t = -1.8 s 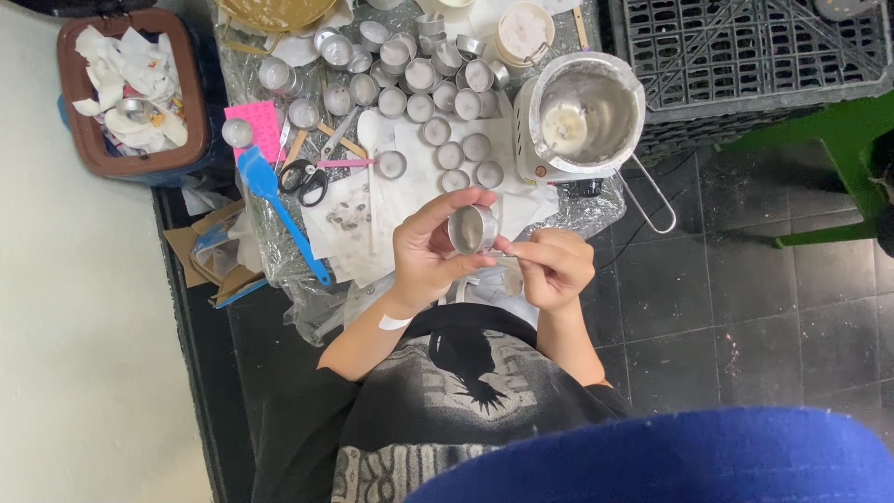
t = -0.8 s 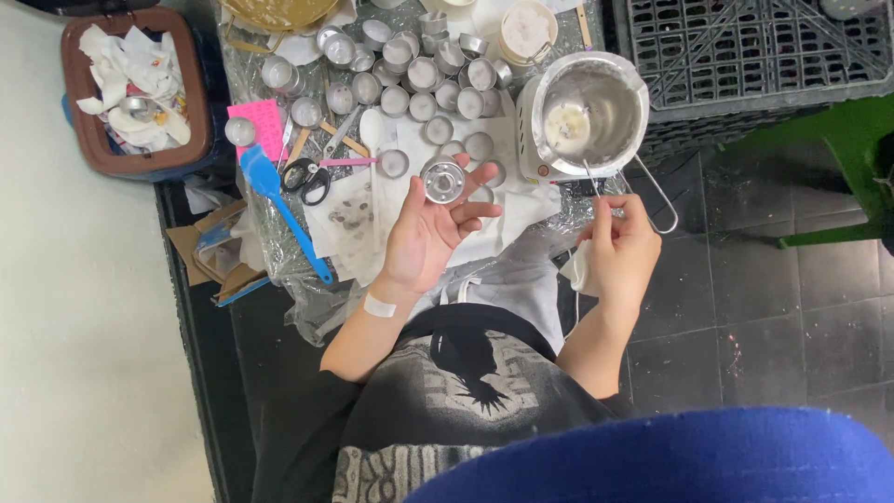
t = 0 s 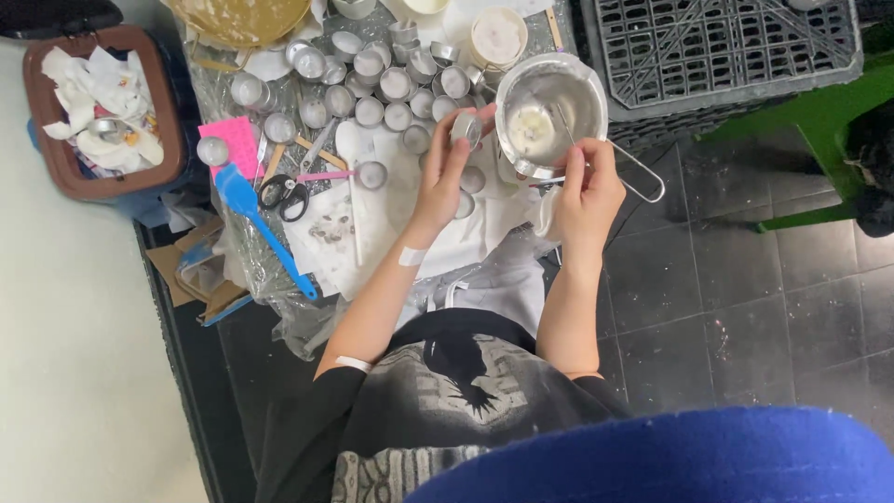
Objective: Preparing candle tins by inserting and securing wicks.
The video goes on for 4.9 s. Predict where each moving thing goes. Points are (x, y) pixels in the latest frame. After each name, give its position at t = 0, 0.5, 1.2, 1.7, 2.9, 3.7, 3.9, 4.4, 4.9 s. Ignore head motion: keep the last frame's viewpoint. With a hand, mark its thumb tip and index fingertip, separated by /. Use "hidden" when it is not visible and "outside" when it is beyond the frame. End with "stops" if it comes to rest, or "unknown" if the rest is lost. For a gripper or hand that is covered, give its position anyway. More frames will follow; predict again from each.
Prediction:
small aluminium candle tin: (465, 131) (452, 156) (385, 184) (370, 149) (364, 157) stops
small aluminium candle tin: (415, 138) (415, 138) (415, 138) (415, 138) (420, 218) (450, 227) (498, 168) (558, 123) (568, 137)
thin metal tool: (567, 129) (617, 152) (544, 168) (514, 181) (463, 214) (473, 233) hidden hidden hidden
white tissue: (548, 214) (583, 222) (530, 259) (520, 261) (486, 283) (488, 292) (519, 253) (559, 234) (568, 235)
pink stick tool: (324, 176) (324, 176) (312, 181) hidden (345, 194) stops
left hand: (465, 142)/(470, 114) (448, 163)/(458, 137) (396, 198)/(379, 162) (382, 168)/(362, 122) (399, 234)/(429, 191) (436, 243)/(463, 202) (493, 177)/(503, 151) (570, 151)/(550, 103) (558, 159)/(575, 107)
right hand: (576, 148)/(572, 150) (626, 162)/(620, 162) (545, 198)/(540, 193) (526, 202)/(517, 194) (483, 228)/(476, 222) (487, 241)/(479, 236) (530, 193)/(524, 186) (591, 169)/(583, 163) (596, 168)/(599, 168)

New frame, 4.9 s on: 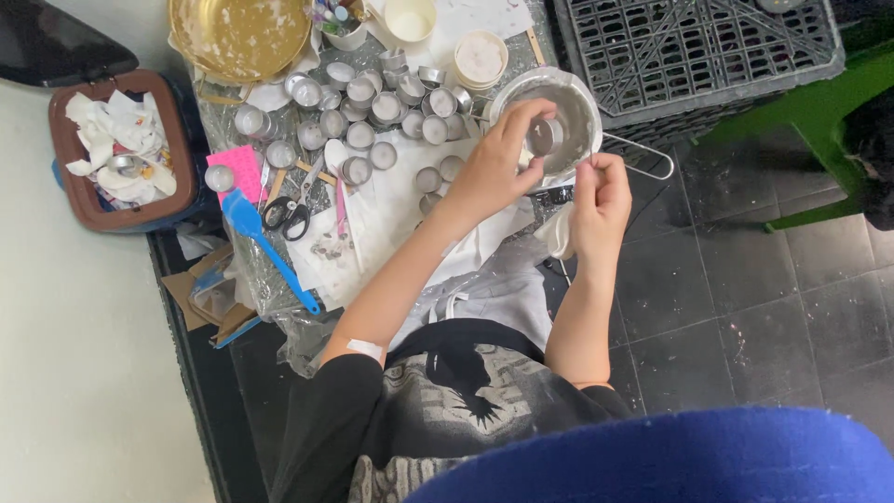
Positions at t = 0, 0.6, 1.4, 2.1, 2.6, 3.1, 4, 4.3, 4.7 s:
small aluminium candle tin: (543, 136) (566, 146) (551, 148) (416, 175) (424, 179) (427, 177) (431, 179) (433, 179) (447, 170)
thin metal tool: hidden hidden (570, 123) (460, 165) (473, 190) (449, 195) (455, 196) (455, 198) (517, 204)
white tissue: (557, 233) (555, 224) (541, 228) (480, 249) (480, 262) (480, 262) (482, 262) (483, 262) (497, 255)
left hand: (539, 159)/(550, 107) (557, 169)/(558, 124) (531, 158)/(548, 123) (395, 168)/(442, 153) (393, 174)/(446, 168) (395, 179)/(446, 162) (401, 184)/(448, 164) (403, 189)/(449, 166) (421, 175)/(460, 166)
right hand: (581, 165)/(584, 165) (568, 150)/(568, 125) (542, 167)/(559, 127) (487, 185)/(476, 174) (485, 203)/(468, 199) (471, 206)/(461, 196) (473, 205)/(466, 193) (473, 206)/(464, 194) (512, 194)/(498, 197)

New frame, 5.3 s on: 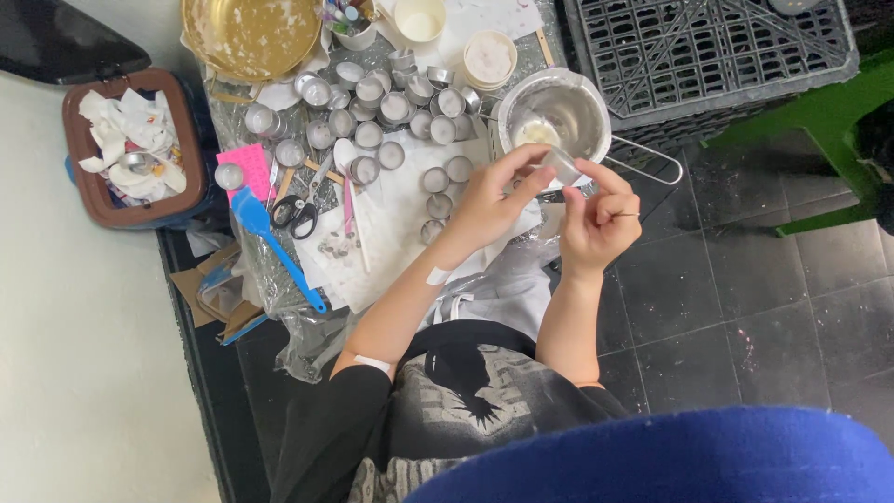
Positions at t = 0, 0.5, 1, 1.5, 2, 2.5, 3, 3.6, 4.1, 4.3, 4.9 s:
small aluminium candle tin: (560, 166) (553, 157) (499, 193) (483, 211) (476, 219) (451, 217) (437, 210) (473, 207) (448, 201) (448, 196) (471, 192)
thin metal tool: (626, 215) (629, 204) (625, 123) (631, 126) (615, 124) (654, 135) (620, 159) (592, 165) (564, 192) stops
white tissue: (550, 224) (545, 224) (570, 217) (568, 219) (565, 220) (562, 211) (510, 188) (492, 174) (481, 179) (489, 174) (459, 207)
left hand: (546, 173)/(548, 149) (549, 185)/(551, 135) (504, 218)/(495, 167) (496, 239)/(478, 191) (487, 248)/(475, 193) (424, 227)/(465, 190) (400, 203)/(461, 193) (487, 230)/(465, 184) (470, 218)/(444, 176) (468, 216)/(442, 171) (457, 209)/(443, 160)
right hand: (567, 182)/(599, 211) (551, 182)/(594, 207) (591, 146)/(610, 172) (589, 148)/(610, 178) (603, 148)/(589, 157) (632, 158)/(607, 172) (533, 194)/(560, 172) (497, 207)/(519, 192) (484, 201)/(513, 209) (501, 195)/(530, 208) (471, 230)/(499, 240)

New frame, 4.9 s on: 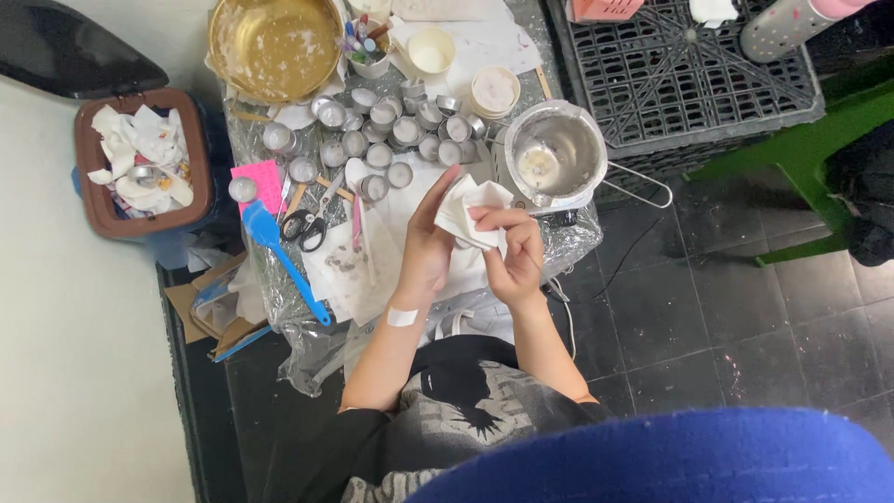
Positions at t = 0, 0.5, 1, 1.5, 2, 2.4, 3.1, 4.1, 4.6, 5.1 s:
small aluminium candle tin: (485, 198) (501, 196) (474, 194) (484, 217) (453, 204) (458, 202) (383, 204) (401, 189) stops
small aluminium candle tin: hidden hidden hidden hidden hidden hidden (445, 236) (445, 232) (423, 225) (385, 202)
thin metal tool: (575, 203) (576, 203) (559, 209) (558, 239) (532, 280) (534, 239) (650, 242) (626, 238) hidden hidden
white tissue: (472, 212) (519, 183) (494, 200) (491, 177) (488, 202) (477, 210) (552, 190) (539, 185) (472, 187) (415, 211)
left hand: (469, 215)/(457, 169) (511, 210)/(492, 172) (480, 218)/(474, 183) (492, 241)/(489, 200) (469, 216)/(444, 188) (469, 218)/(443, 190) (397, 218)/(388, 186) (446, 225)/(438, 195) (430, 240)/(421, 196) (393, 220)/(376, 184)
right hand: (482, 236)/(510, 246) (525, 194)/(552, 202) (498, 203)/(526, 213) (511, 204)/(526, 220) (489, 226)/(515, 243) (478, 224)/(503, 234) (581, 194)/(596, 216) (557, 190)/(575, 214) (492, 193)/(512, 217) (425, 204)/(443, 205)

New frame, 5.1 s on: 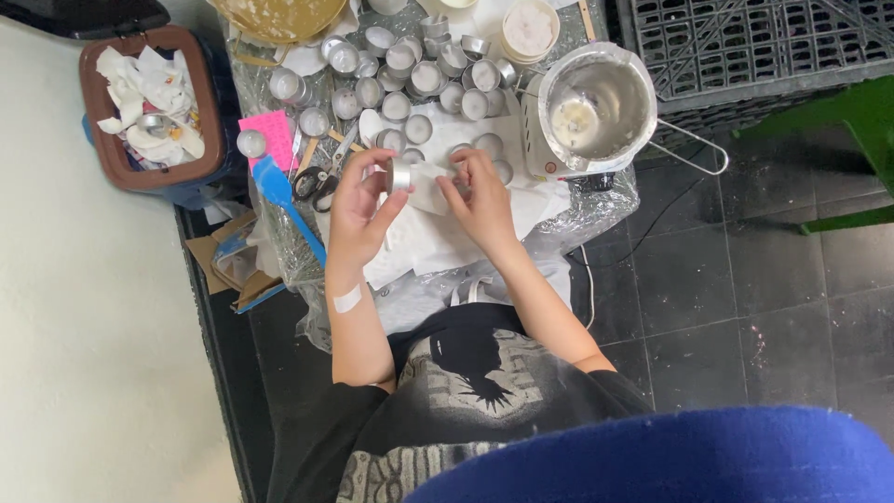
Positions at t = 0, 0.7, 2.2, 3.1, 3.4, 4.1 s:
small aluminium candle tin: (400, 176) (445, 187) (527, 183) (511, 200) (506, 204) (502, 213)
thin metal tool: hidden (507, 182) (583, 150) (528, 213) (523, 221) (519, 227)
white tissue: (430, 189) (491, 241) (491, 241) (491, 241) (491, 241) hidden
left hand: (407, 195)/(390, 156) (428, 191)/(450, 166) (526, 190)/(531, 159) (509, 185)/(529, 186) (512, 198)/(527, 197) (514, 208)/(522, 212)
right hand: (441, 178)/(461, 180) (512, 203)/(496, 215) (604, 174)/(586, 164) (544, 219)/(543, 213) (540, 225)/(535, 221) (540, 229)/(531, 225)

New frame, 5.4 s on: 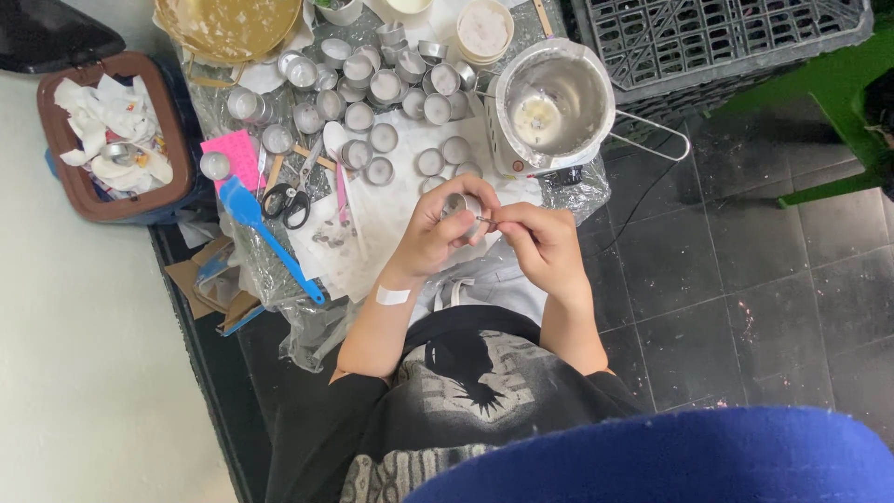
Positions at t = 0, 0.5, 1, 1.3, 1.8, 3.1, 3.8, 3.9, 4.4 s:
small aluminium candle tin: (462, 212) (456, 208) (454, 211) (425, 207) (465, 196) (449, 199) (431, 186) (434, 187) (441, 187)
thin metal tool: (485, 219) (479, 227) (488, 219) (483, 218) (475, 217) (474, 202) (535, 178) (543, 174) (585, 157)
left hand: (472, 212)/(490, 206) (467, 211)/(482, 188) (462, 223)/(463, 186) (411, 195)/(437, 194) (453, 186)/(473, 174) (462, 195)/(463, 180) (395, 170)/(445, 167) (399, 170)/(449, 166) (401, 179)/(449, 163)
right hand: (504, 221)/(493, 217) (493, 228)/(488, 222) (505, 218)/(499, 218) (522, 208)/(513, 205) (493, 224)/(491, 215) (496, 211)/(494, 205) (592, 139)/(585, 112) (587, 148)/(575, 111) (567, 131)/(583, 152)

